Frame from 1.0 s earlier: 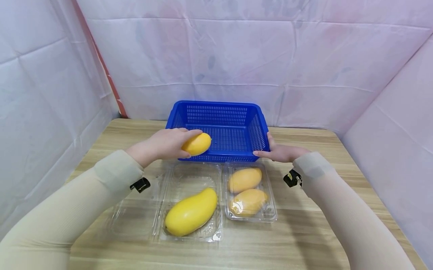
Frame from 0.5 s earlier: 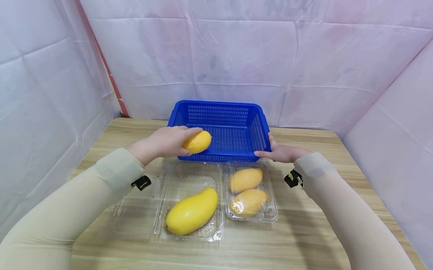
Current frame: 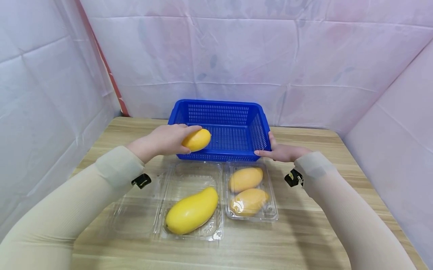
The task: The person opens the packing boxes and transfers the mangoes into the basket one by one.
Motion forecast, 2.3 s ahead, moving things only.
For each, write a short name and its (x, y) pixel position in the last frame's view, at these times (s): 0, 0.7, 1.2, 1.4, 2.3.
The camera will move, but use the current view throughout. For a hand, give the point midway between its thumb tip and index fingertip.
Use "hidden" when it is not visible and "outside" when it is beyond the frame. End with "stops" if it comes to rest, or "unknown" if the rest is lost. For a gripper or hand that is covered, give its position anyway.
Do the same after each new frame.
left hand: (202, 141) (202, 140) (201, 139) (200, 138) (201, 133)

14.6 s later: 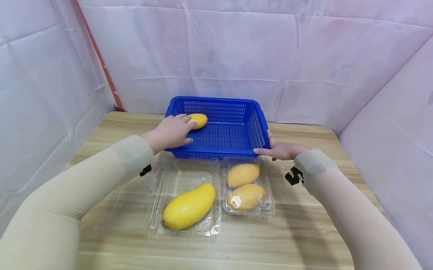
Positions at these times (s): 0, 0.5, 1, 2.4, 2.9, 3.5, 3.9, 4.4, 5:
left hand: (201, 132) (201, 137) (203, 136) (205, 149) (209, 158) (214, 168) (215, 179) (215, 192) (210, 204)

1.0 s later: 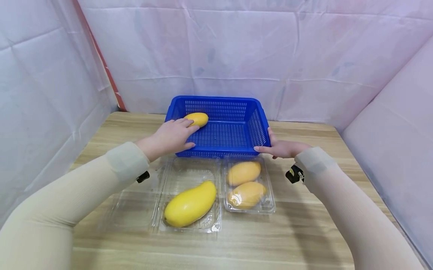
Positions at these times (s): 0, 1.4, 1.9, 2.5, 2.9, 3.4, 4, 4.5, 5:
left hand: (202, 137) (204, 150) (209, 158) (213, 168) (214, 179) (214, 192) (210, 203) (206, 206) (205, 208)

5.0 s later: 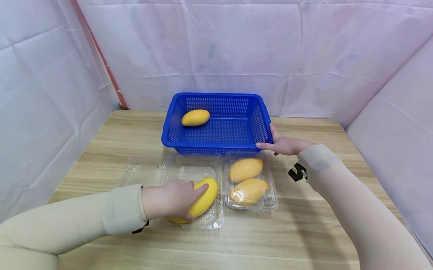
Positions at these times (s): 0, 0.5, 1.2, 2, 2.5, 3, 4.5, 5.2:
large yellow mango: (194, 201) (193, 200) (191, 192) (191, 181) (194, 177) (195, 176) (196, 165) (194, 158)
left hand: (206, 206) (206, 204) (203, 192) (203, 179) (205, 179) (205, 177) (205, 167) (204, 158)

